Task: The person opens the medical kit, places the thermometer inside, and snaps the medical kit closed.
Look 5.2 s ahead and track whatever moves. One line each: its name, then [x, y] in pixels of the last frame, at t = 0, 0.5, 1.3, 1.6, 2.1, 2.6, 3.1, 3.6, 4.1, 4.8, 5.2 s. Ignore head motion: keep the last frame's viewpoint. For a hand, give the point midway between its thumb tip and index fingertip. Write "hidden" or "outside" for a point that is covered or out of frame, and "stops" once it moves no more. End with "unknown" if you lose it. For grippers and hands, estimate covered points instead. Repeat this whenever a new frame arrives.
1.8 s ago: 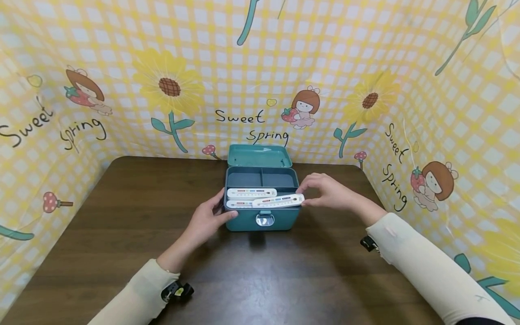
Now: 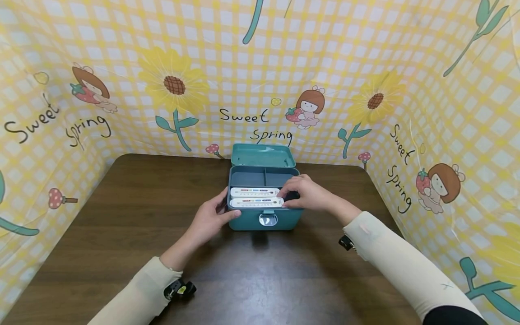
left hand: [227, 197] [227, 197] [227, 199] [225, 198] [222, 192] [221, 180] [222, 169] [224, 164] stops
right hand: [271, 202] [269, 203] [270, 204] [272, 201] [280, 190] [286, 179] [291, 170] [289, 167] stops

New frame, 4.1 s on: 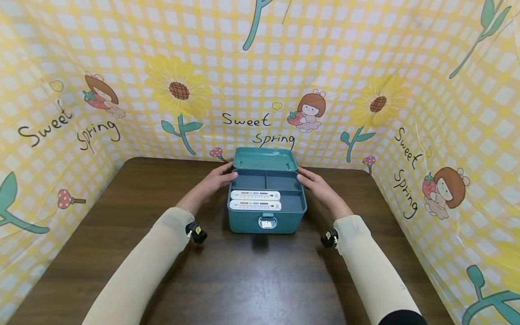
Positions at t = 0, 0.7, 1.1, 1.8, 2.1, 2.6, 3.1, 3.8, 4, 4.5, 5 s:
left hand: [229, 166] [228, 165] [228, 164] [227, 165] [226, 166] [228, 170] [225, 172] [224, 172] [223, 171] [223, 177] [223, 187]
right hand: [288, 171] [286, 169] [287, 169] [288, 169] [290, 171] [294, 172] [294, 175] [296, 177] [295, 177] [294, 181] [294, 192]

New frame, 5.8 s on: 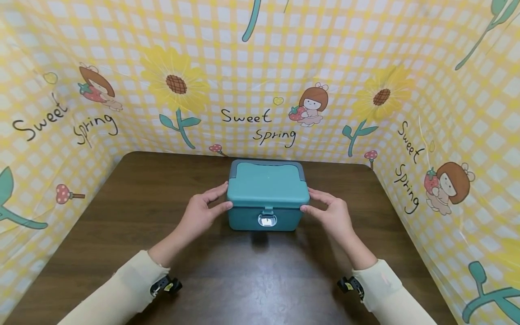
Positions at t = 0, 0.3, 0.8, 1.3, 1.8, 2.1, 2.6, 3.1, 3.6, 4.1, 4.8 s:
teal medical kit box: [267, 195] [268, 194] [268, 188] [268, 182] stops
left hand: [223, 192] [224, 193] [225, 187] [226, 179] [228, 179] [230, 181] stops
right hand: [294, 198] [293, 198] [293, 192] [293, 186] [292, 184] [293, 185] [294, 186] [287, 193] [262, 196] stops

